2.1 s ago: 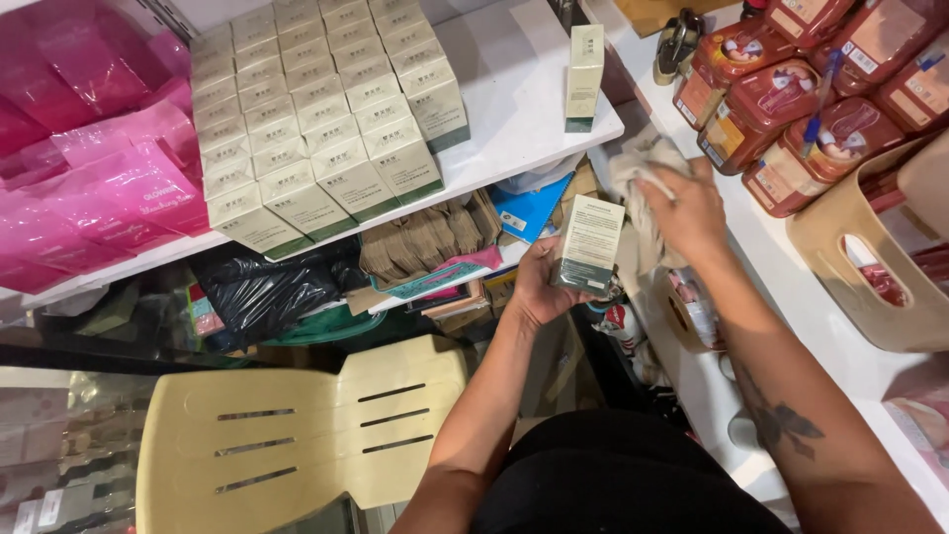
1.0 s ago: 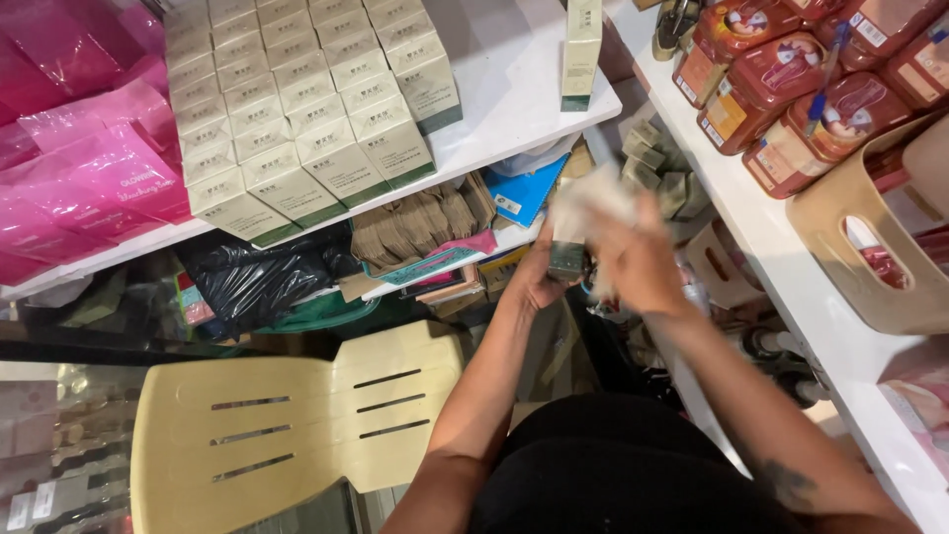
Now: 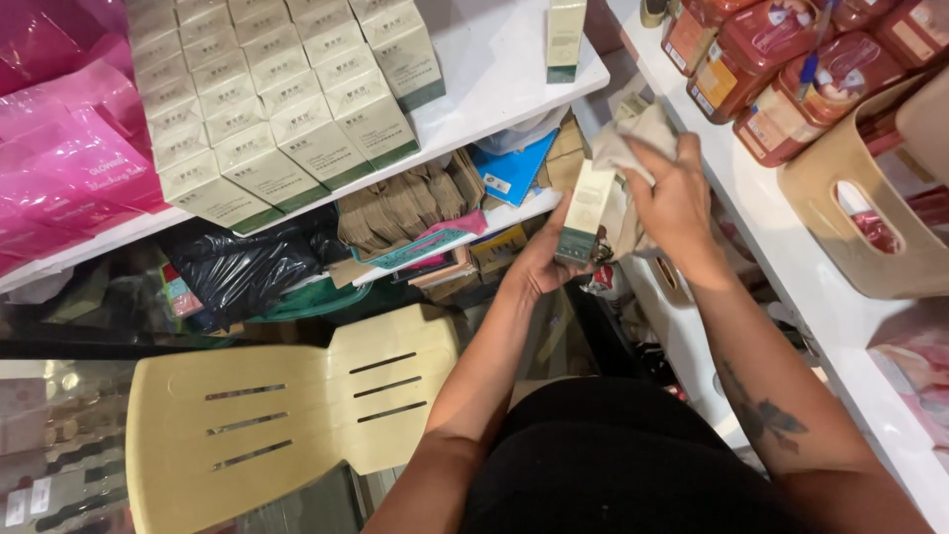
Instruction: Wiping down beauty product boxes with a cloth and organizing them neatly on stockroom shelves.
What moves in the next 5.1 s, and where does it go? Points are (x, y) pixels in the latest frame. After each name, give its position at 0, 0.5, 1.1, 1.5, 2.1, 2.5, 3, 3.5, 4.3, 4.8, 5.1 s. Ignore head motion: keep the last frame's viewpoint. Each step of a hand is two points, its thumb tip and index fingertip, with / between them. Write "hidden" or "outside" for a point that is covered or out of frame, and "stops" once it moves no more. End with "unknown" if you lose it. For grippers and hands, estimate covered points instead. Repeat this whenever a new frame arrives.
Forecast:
cream and green product box: (586, 214) (572, 230) (570, 235) (577, 205) (583, 201) (577, 201) (569, 200) (550, 173) (558, 192) (514, 159) (468, 118)
beige cleaning cloth: (633, 156) (593, 184) (582, 188) (610, 170) (632, 157) (567, 187) (614, 171) (599, 221) (595, 138) (565, 233) (530, 172)
left hand: (567, 197)/(599, 211) (555, 196)/(580, 203) (557, 192)/(585, 198) (553, 172)/(592, 195) (549, 174)/(595, 189) (554, 183)/(586, 184) (536, 170)/(586, 184) (515, 158)/(568, 166) (545, 175)/(563, 175) (499, 154)/(495, 139) (458, 132)/(423, 109)
right hand: (625, 178)/(622, 138) (589, 217)/(573, 176) (582, 224)/(567, 191) (603, 187)/(599, 147) (629, 145)/(630, 126) (552, 220)/(554, 180) (611, 171)/(619, 140) (613, 248)/(589, 232) (576, 142)/(574, 108) (538, 186)/(536, 178) (494, 151)/(493, 124)

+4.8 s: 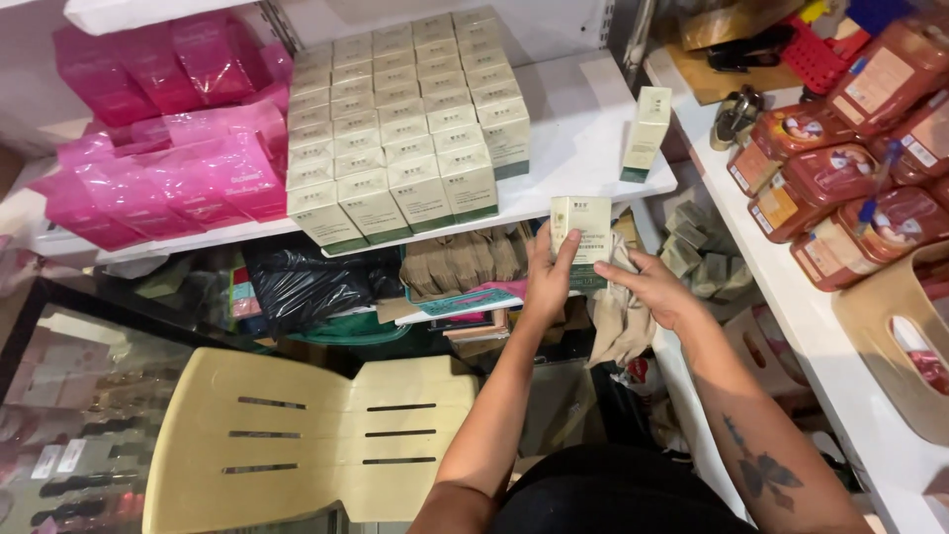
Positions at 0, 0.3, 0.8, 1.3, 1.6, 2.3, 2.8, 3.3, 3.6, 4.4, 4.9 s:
cream and green product box: (581, 240) (545, 200) (514, 183) (499, 167) (495, 152) (521, 148) stops
cream and green product box: (645, 133) (645, 133) (645, 133) (645, 133) (645, 133) (645, 133) (643, 124) (637, 254) (633, 270) (621, 308) (632, 276)
beige cleaning cloth: (617, 314) (594, 254) (564, 194) (553, 172) (544, 162) (677, 287) (705, 301) (716, 252) (629, 259) (652, 247) (710, 275)
left hand: (572, 234)/(567, 221) (541, 209)/(514, 186) (512, 200)/(494, 178) (514, 210)/(486, 177) (511, 212)/(495, 182) (626, 189)/(584, 143) (673, 138)/(627, 97) (602, 228)/(658, 249) (619, 266)/(646, 265) (607, 273)/(639, 278) (614, 257)/(652, 280)
right hand: (599, 268)/(596, 261) (567, 231)/(568, 209) (535, 207)/(551, 179) (526, 189)/(542, 171) (517, 173)/(539, 158) (728, 267)/(687, 257) (772, 286)/(726, 270) (745, 248)/(737, 228) (613, 289)/(616, 256) (616, 276)/(630, 242) (757, 247)/(714, 237)

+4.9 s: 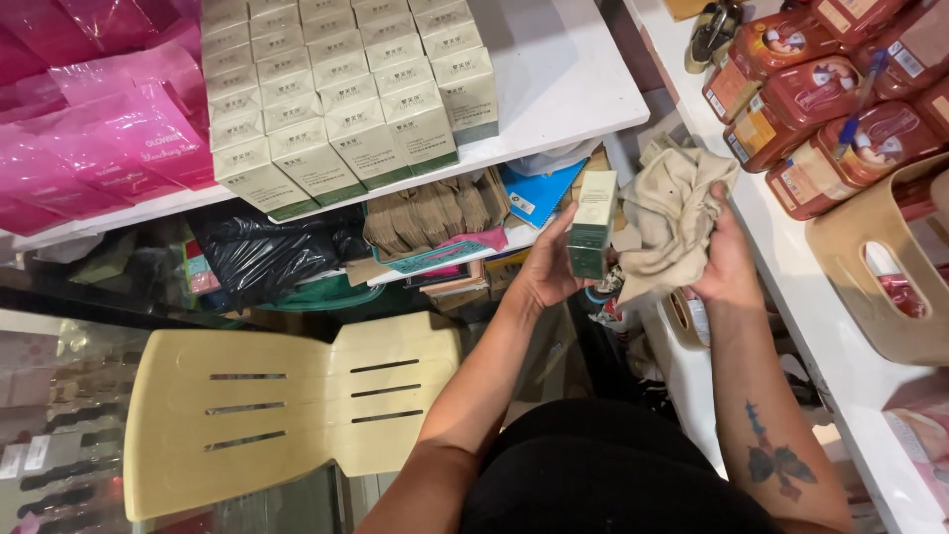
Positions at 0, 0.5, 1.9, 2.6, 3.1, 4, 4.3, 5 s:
cream and green product box: (592, 223) (594, 260) (576, 255) (589, 239) (600, 226) (585, 232) (598, 235) (579, 216)
beige cleaning cloth: (670, 215) (619, 198) (599, 213) (592, 208) (661, 198) (636, 194) (639, 159) (619, 187)
left hand: (571, 204)/(611, 225) (592, 228)/(605, 232) (571, 216)/(596, 220) (578, 222)/(604, 224) (578, 211)/(607, 221) (576, 211)/(607, 213) (576, 207)/(602, 212) (598, 234)/(593, 202)
right hand: (717, 183)/(674, 174) (603, 252)/(600, 228) (588, 251)/(577, 222) (566, 251)/(573, 212) (653, 184)/(652, 170) (609, 234)/(599, 202) (605, 195)/(609, 161) (613, 232)/(599, 203)

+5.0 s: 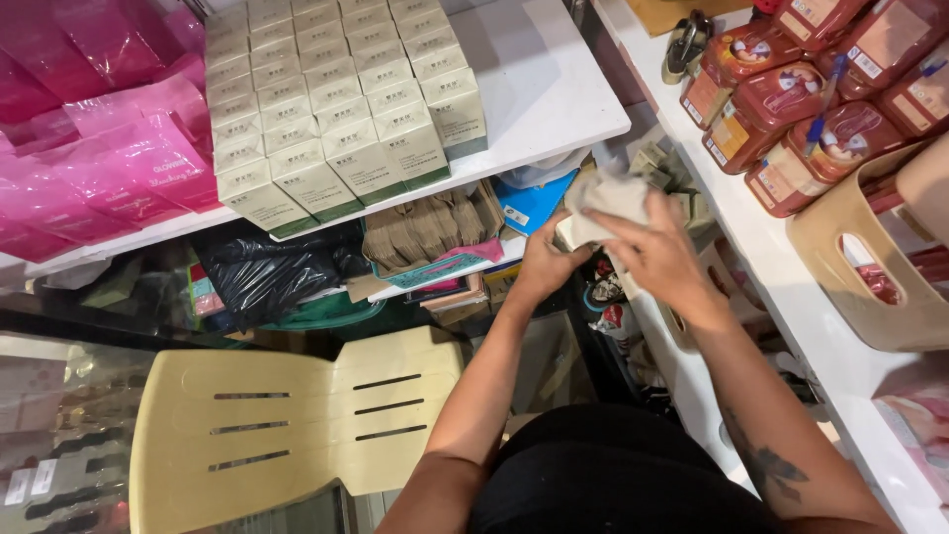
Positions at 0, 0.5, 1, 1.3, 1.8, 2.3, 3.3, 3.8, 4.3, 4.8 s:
cream and green product box: (572, 234) (578, 238) (584, 241) (582, 240) (580, 238) (592, 267) (575, 276) (566, 243) (558, 256) hidden
beige cleaning cloth: (608, 205) (576, 229) (649, 232) (582, 232) (632, 231) (626, 202) (600, 244) (647, 226) (600, 264) (581, 254)
left hand: (592, 251)/(586, 220) (591, 247)/(568, 206) (583, 220)/(575, 209) (554, 208)/(596, 217) (567, 209)/(596, 219) (577, 226)/(595, 233) (567, 228)/(600, 236) (553, 221)/(590, 230) (560, 210)/(608, 228) (553, 208)/(604, 221)
right hand: (605, 247)/(590, 220) (572, 260)/(563, 233) (665, 210)/(650, 202) (566, 278)/(569, 261) (647, 174)/(631, 172) (600, 211)/(602, 189) (596, 258)/(593, 239) (643, 222)/(642, 198) (611, 291)/(630, 243) (591, 289)/(593, 264)

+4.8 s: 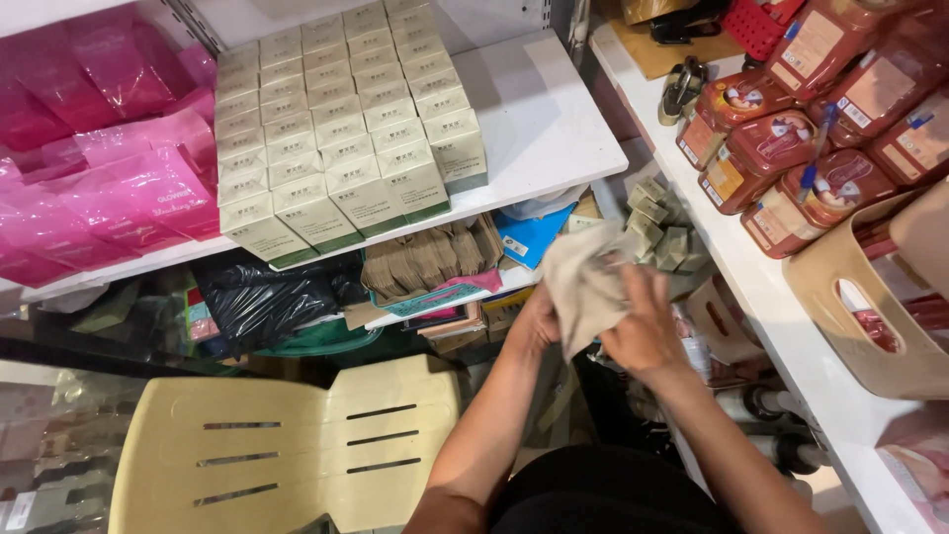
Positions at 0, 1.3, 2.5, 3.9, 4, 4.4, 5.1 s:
cream and green product box: hidden hidden (589, 272) (610, 235) (611, 232) (599, 272) (596, 276)
beige cleaning cloth: (584, 282) (593, 273) (637, 263) (604, 269) (587, 289) (642, 261) (642, 240)
left hand: (556, 237)/(607, 250) (565, 255)/(607, 267) (559, 254)/(610, 261) (569, 248)/(604, 255) (597, 260)/(621, 244) (574, 258)/(602, 260) (580, 261)/(614, 276)
right hand: (594, 317)/(595, 292) (594, 307)/(597, 277) (635, 267)/(631, 252) (608, 304)/(608, 290) (594, 324)/(584, 300) (647, 241)/(644, 222) (639, 257)/(635, 233)

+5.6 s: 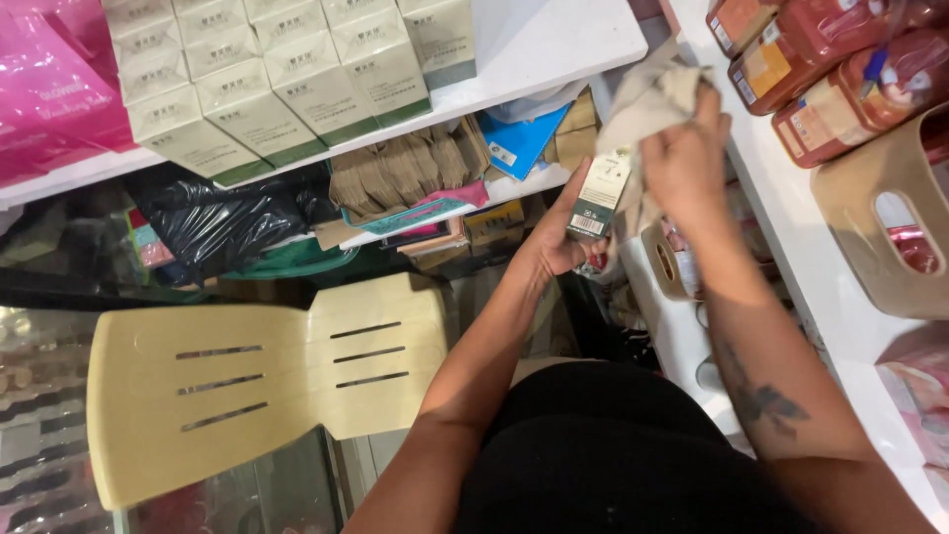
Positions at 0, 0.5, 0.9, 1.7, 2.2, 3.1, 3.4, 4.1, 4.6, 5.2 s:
cream and green product box: (601, 193) (601, 177) (601, 164) (586, 211) (589, 195) (593, 167) (569, 153) (583, 164) (584, 169) (568, 166)
beige cleaning cloth: (652, 116) (587, 179) (660, 170) (616, 163) (598, 173) (617, 189) (590, 193) (643, 147) (620, 149) (604, 161)
left hand: (580, 169)/(613, 177) (579, 183)/(596, 178) (559, 155)/(615, 183) (573, 164)/(587, 157) (588, 177)/(603, 155) (581, 155)/(579, 154) (556, 156)/(603, 173) (555, 151)/(603, 158) (556, 152)/(606, 163) (540, 141)/(587, 146)
right hand: (646, 141)/(651, 137) (585, 210)/(578, 190) (682, 130)/(668, 118) (622, 179)/(629, 169) (585, 219)/(585, 190) (604, 185)/(620, 144) (563, 226)/(561, 196) (625, 154)/(624, 134) (599, 117)/(606, 110) (591, 163)/(591, 148)

